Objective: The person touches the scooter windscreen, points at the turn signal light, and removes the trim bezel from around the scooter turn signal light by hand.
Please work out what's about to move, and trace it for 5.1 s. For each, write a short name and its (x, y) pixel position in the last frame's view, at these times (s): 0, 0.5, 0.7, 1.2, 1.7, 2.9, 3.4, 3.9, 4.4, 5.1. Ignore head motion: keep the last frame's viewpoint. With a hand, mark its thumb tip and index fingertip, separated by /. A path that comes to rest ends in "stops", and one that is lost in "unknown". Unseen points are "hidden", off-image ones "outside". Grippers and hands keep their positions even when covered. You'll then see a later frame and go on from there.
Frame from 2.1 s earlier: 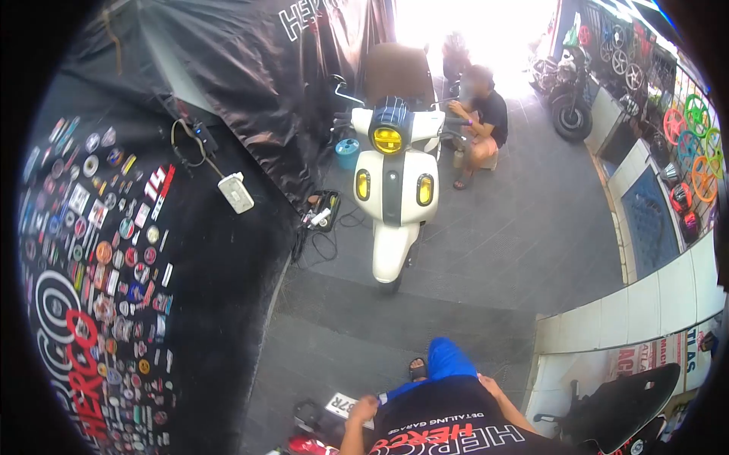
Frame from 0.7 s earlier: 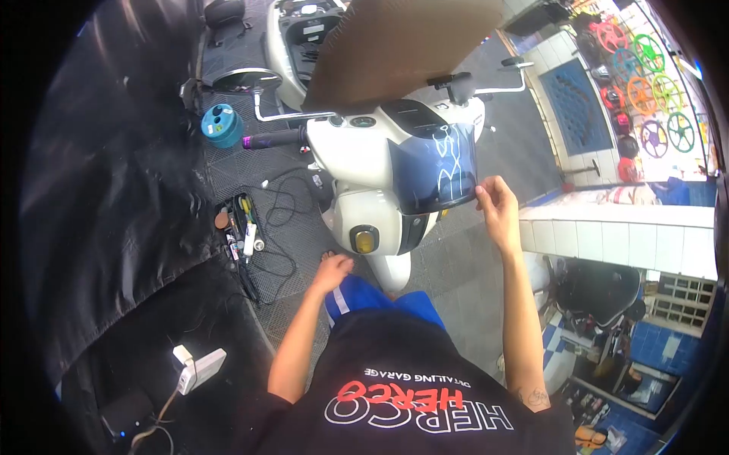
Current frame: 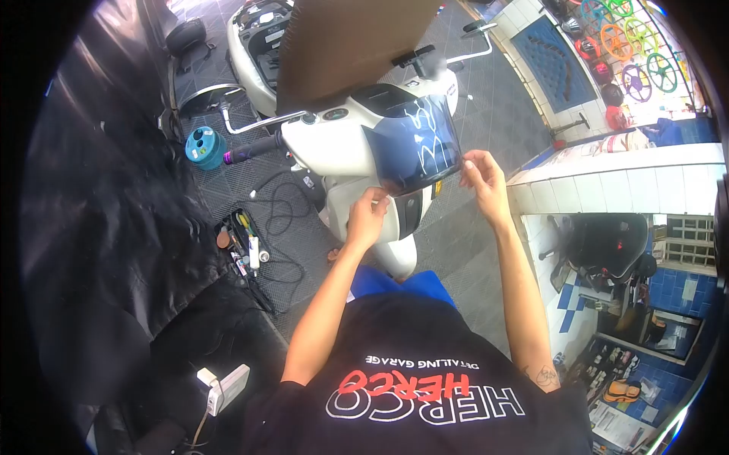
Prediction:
left hand: (385, 199)/(384, 195) (386, 198)/(385, 195) (376, 194)/(380, 195) (386, 187)/(378, 178) (373, 174)/(371, 169) (340, 198)/(350, 198) (378, 336)/(376, 339) (326, 280)/(332, 284) (345, 322)/(345, 327) (376, 199)/(379, 191)
right hand: (465, 163)/(464, 159) (452, 304)/(454, 307) (458, 297)/(458, 298) (489, 234)/(486, 237) (493, 261)/(491, 264) (481, 241)/(479, 244) (484, 204)/(482, 193) (439, 212)/(447, 167) (437, 216)/(449, 169) (483, 171)/(487, 144)

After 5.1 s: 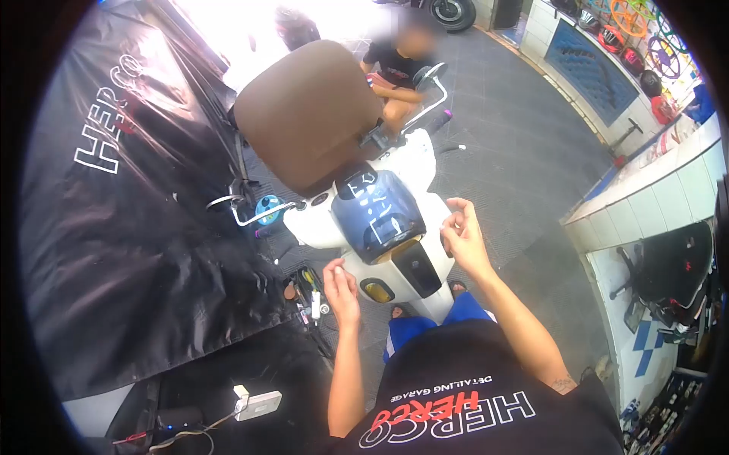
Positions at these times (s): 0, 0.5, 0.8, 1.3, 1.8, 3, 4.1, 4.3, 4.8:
left hand: (337, 268)/(343, 261) (362, 258)/(355, 245) (370, 262)/(360, 254) (353, 270)/(348, 264) (343, 267)/(343, 260) (417, 338)/(390, 330) (496, 343)/(498, 337) (543, 339)/(541, 324) (534, 377)/(541, 365)
right hand: (443, 231)/(450, 200) (436, 245)/(427, 210) (442, 236)/(447, 203) (439, 246)/(428, 218) (443, 238)/(431, 217) (477, 281)/(479, 274) (525, 282)/(525, 285) (530, 295)/(527, 296) (521, 287)/(519, 288)

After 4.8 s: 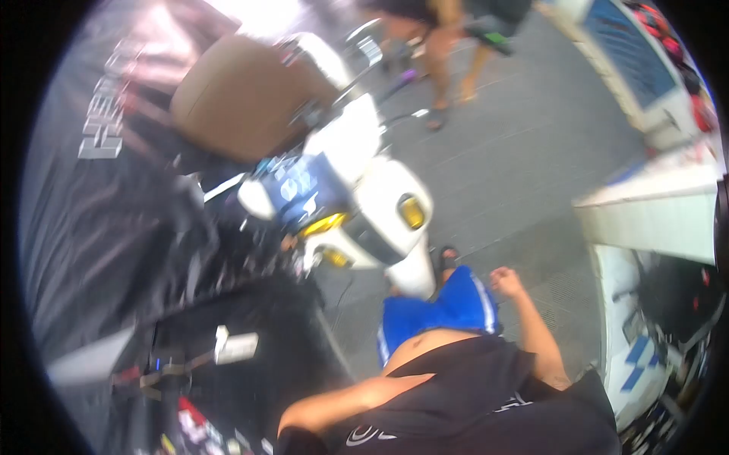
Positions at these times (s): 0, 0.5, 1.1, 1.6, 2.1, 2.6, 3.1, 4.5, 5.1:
polisher with orange pad: (295, 259) (295, 259) (295, 259) (295, 259) (295, 259) (295, 259) (293, 258) (335, 263) hidden
left hand: (428, 394)/(449, 382) (417, 390)/(434, 378) (377, 429)/(400, 424) (327, 395)/(322, 390) (294, 356)/(296, 362) (300, 274)/(293, 270) (297, 266)/(291, 270) (327, 277)/(325, 278) unknown
right hand: (492, 276)/(490, 276) (491, 343)/(490, 341) (420, 414)/(421, 411) (496, 391)/(496, 389) (372, 385)/(375, 385) (378, 310)/(380, 311) (374, 289)/(376, 289) (383, 289)/(386, 290) unknown

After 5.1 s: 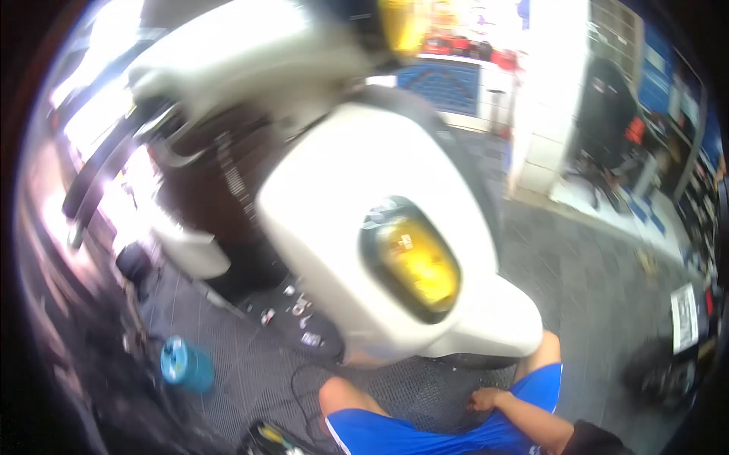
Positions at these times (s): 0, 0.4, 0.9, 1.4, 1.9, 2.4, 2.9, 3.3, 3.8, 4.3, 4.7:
small lime-green utility knife: hidden hidden (430, 402) (443, 402) (449, 404) (445, 408) (444, 409) (438, 397) (429, 405) (431, 400) (434, 397)

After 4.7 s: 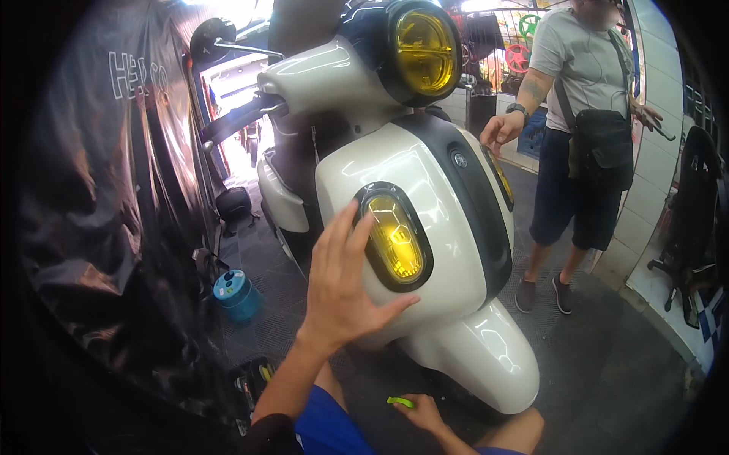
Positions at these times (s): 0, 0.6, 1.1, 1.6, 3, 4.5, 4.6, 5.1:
small lime-green utility knife: (401, 402) (392, 401) (396, 399) (402, 397) (403, 392) (404, 387) (407, 384) (404, 381)
left hand: (407, 293)/(373, 220) (408, 283)/(412, 184) (419, 275)/(427, 195) (420, 273)/(424, 201) (427, 296)/(434, 283) (477, 309)/(449, 265) (481, 307)/(450, 265) (476, 303)/(449, 264)
right hand: (394, 405)/(398, 400) (386, 403)/(388, 397) (390, 403)/(391, 398) (396, 401)/(397, 397) (397, 395)/(399, 387) (399, 388)/(404, 384) stops

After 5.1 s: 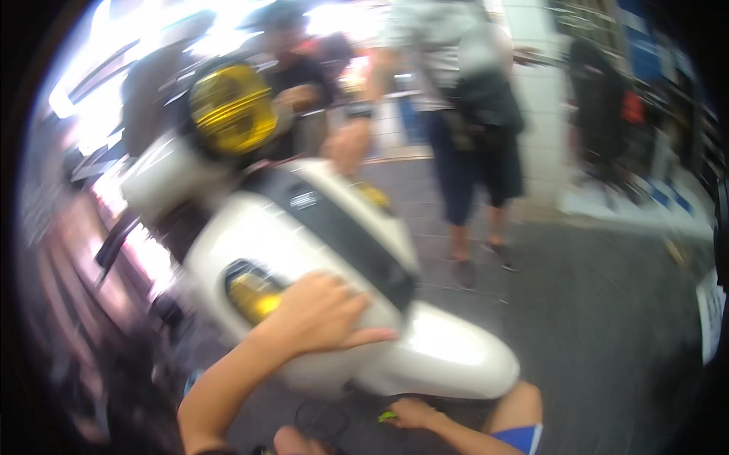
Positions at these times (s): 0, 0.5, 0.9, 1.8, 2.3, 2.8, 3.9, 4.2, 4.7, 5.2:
small lime-green utility knife: (387, 416) (397, 419) (407, 425) (402, 432) (417, 442) hidden hidden (448, 433) hidden hidden
left hand: (391, 341)/(349, 311) (402, 338)/(347, 316) (408, 338)/(363, 314) (404, 334)/(357, 313) (392, 345)/(350, 321) (373, 342)/(355, 320) (399, 326)/(357, 315) (421, 287)/(338, 312) (412, 285)/(351, 319) (414, 288)/(352, 321)
right hand: (384, 423)/(389, 418) (396, 426)/(399, 417) (401, 430)/(410, 425) (403, 434)/(411, 430) (409, 447)/(421, 441) (435, 447)/(444, 442) (439, 440)/(441, 434) (447, 438)/(449, 431) (441, 429)/(445, 425) (456, 435)/(458, 430)

